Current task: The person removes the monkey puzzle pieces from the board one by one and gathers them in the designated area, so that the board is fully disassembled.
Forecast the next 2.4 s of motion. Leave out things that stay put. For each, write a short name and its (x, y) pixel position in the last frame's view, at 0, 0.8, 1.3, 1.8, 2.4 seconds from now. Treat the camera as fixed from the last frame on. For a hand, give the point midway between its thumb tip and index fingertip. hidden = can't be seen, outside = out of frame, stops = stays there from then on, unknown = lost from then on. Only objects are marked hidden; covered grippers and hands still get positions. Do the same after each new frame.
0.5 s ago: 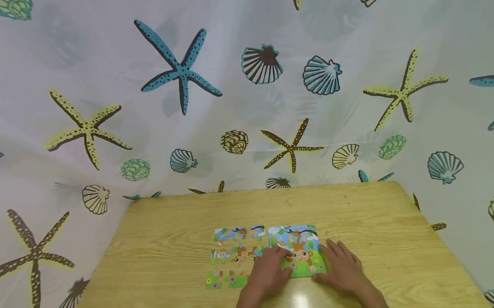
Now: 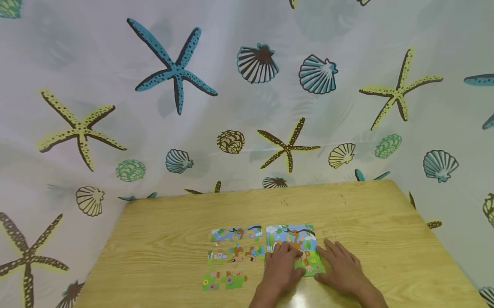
green corner monkey puzzle piece: (313, 264) (306, 261) (260, 270) (256, 273) (258, 274)
left hand: (286, 250) (280, 243) (242, 253) (241, 256) (238, 252)

